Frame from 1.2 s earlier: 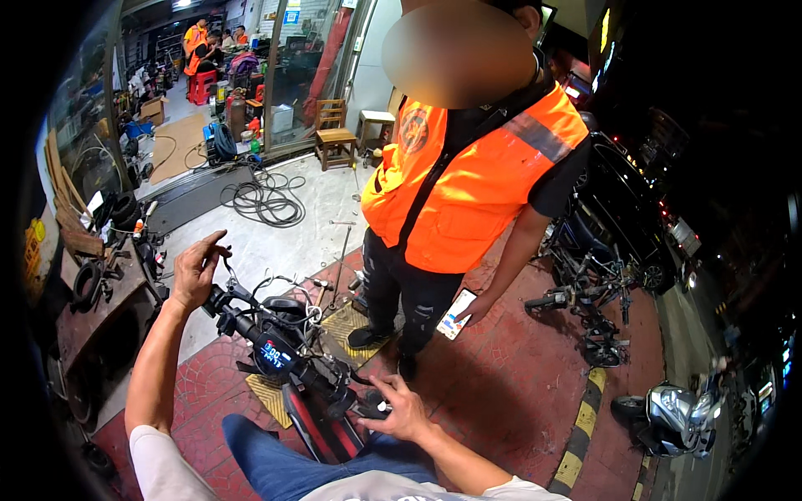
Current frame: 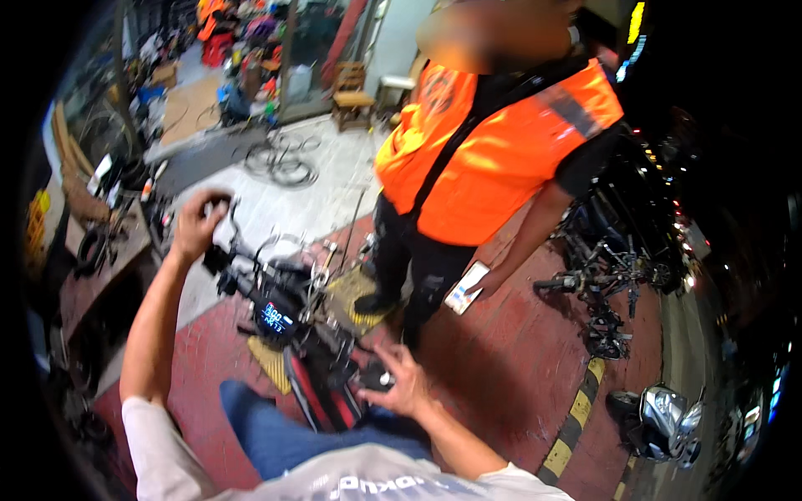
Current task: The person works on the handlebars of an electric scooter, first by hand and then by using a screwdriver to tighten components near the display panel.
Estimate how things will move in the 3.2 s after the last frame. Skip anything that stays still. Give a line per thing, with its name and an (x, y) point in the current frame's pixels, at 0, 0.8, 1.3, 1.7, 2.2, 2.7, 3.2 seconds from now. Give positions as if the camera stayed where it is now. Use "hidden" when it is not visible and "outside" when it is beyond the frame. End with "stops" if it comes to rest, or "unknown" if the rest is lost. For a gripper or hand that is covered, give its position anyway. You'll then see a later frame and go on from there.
black and red electric scooter with handlebar display: (277, 321) (284, 319) (282, 318) (283, 320) (282, 318) (284, 318) (295, 318)

